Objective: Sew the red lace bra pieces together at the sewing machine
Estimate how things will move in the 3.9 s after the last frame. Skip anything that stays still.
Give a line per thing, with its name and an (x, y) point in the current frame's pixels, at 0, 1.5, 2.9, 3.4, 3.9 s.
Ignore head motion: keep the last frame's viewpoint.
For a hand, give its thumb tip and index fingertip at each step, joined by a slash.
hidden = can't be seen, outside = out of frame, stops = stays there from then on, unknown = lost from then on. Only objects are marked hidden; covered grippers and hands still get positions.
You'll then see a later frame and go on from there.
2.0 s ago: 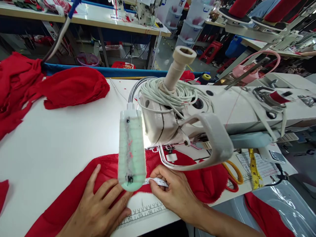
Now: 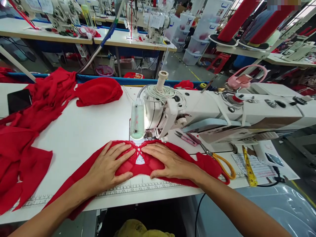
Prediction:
red lace bra: (141, 165) (140, 164) (138, 213) (139, 210) (136, 196)
left hand: (130, 170)/(136, 150) (133, 164)/(133, 144) (129, 203)/(134, 209) (127, 211)/(135, 209) (121, 172)/(127, 175)
right hand: (149, 179)/(140, 150) (163, 147)/(159, 140) (153, 192)/(146, 194) (155, 193)/(147, 194) (146, 160)/(140, 157)

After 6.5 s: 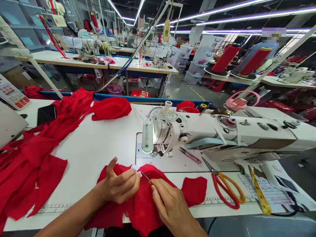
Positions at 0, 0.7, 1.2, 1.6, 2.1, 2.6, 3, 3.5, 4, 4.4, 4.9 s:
awl with maroon handle: (150, 180) (149, 180) (149, 181) (149, 180) (150, 181) (149, 180) (149, 180) (149, 180) (148, 179) (154, 176) (147, 172)
right hand: (154, 187)/(146, 184) (155, 187)/(148, 183) (156, 189)/(148, 183) (155, 187)/(147, 184) (156, 188)/(148, 183) (156, 187)/(148, 182) (156, 188)/(148, 185) (154, 186)/(147, 185) (154, 187)/(147, 184) (159, 182)/(152, 180) (147, 175)/(145, 176)

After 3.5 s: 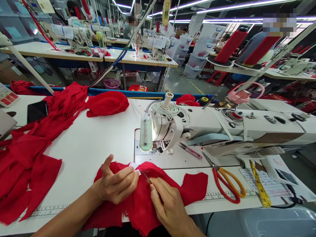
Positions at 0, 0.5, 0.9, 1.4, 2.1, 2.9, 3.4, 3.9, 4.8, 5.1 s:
red lace bra: (140, 201) (139, 201) (141, 201) (140, 202) (146, 202) (137, 212) outside (121, 176) (134, 178) (133, 180)
awl with maroon handle: (148, 179) (148, 179) (154, 175) (147, 171) (173, 165) (191, 162) stops
left hand: (131, 174)/(138, 178) (131, 176)/(137, 176) (132, 175)/(137, 176) (132, 179)/(137, 180) (131, 171)/(135, 177) (131, 178)/(130, 184) (75, 199)/(84, 207) (143, 150)/(137, 151) (139, 148)/(140, 153) (140, 163)/(145, 159)
right hand: (154, 185)/(146, 183) (154, 186)/(146, 183) (159, 181)/(152, 179) (147, 173)/(145, 174) (173, 164)/(174, 168) (139, 173)/(137, 181) (78, 214)/(79, 220) (140, 163)/(143, 170) (150, 166)/(145, 161) (150, 166)/(146, 159)

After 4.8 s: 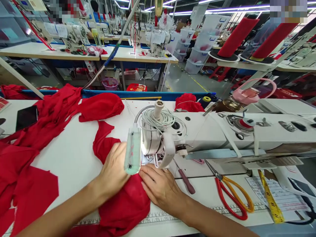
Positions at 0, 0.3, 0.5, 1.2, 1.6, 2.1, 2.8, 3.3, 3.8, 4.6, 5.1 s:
red lace bra: (126, 194) (125, 195) (124, 193) (126, 190) (126, 190) (127, 191) (130, 191) (130, 189) (117, 168) (114, 166) (111, 162)
left hand: (132, 158)/(134, 163) (134, 175)/(140, 170) (136, 169)/(140, 167) (137, 166)/(139, 166) (138, 165)/(140, 165) (137, 167)/(144, 162) (132, 171)/(144, 163) (131, 168)/(141, 162) (135, 172)/(143, 167) (130, 165)/(136, 159) (130, 161)/(138, 157)
right hand: (144, 179)/(139, 172) (144, 179)/(140, 170) (148, 172)/(143, 165) (149, 172)/(146, 161) (150, 172)/(146, 162) (151, 171)/(146, 165) (154, 172)/(148, 169) (156, 171)/(152, 175) (154, 175)/(146, 168) (152, 172)/(144, 163) (163, 161)/(159, 164)

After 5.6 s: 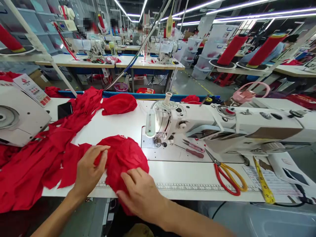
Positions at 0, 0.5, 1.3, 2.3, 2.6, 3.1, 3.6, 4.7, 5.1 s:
red lace bra: (123, 161) (155, 167) (151, 162) (151, 167) (151, 168) (152, 167) (150, 165) stops
left hand: (107, 152)/(111, 147) (131, 179)/(136, 168) (153, 169)/(155, 158) (149, 171)/(150, 153) (149, 171)/(150, 153) (149, 171)/(150, 153) (148, 171)/(152, 160) (147, 165)/(153, 157) (148, 165)/(149, 151)
right hand: (123, 185)/(124, 182) (220, 163)/(220, 157) (160, 170)/(155, 168) (157, 174)/(154, 158) (157, 175)/(153, 158) (157, 175)/(154, 159) (153, 170)/(150, 157) (154, 167)/(153, 151) (154, 168)/(153, 152)

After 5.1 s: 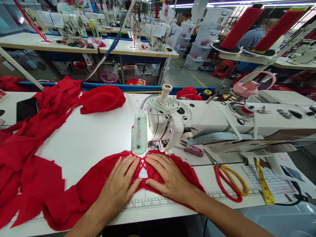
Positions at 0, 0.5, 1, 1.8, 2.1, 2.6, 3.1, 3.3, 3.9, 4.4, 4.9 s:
left hand: (139, 177)/(140, 159) (139, 176)/(139, 158) (139, 176)/(139, 158) (139, 178)/(138, 158) (139, 178)/(139, 158) (139, 179)/(139, 158) (138, 190)/(140, 178) (138, 189)/(141, 179) (139, 190)/(139, 174) (137, 191)/(139, 175) (133, 181)/(139, 173)
right hand: (146, 181)/(145, 160) (147, 181)/(146, 159) (146, 183)/(145, 158) (145, 186)/(146, 158) (146, 186)/(145, 157) (145, 186)/(145, 159) (147, 178)/(141, 177) (146, 179)/(139, 174) (146, 179)/(141, 175) (148, 178)/(142, 176) (158, 165)/(148, 164)

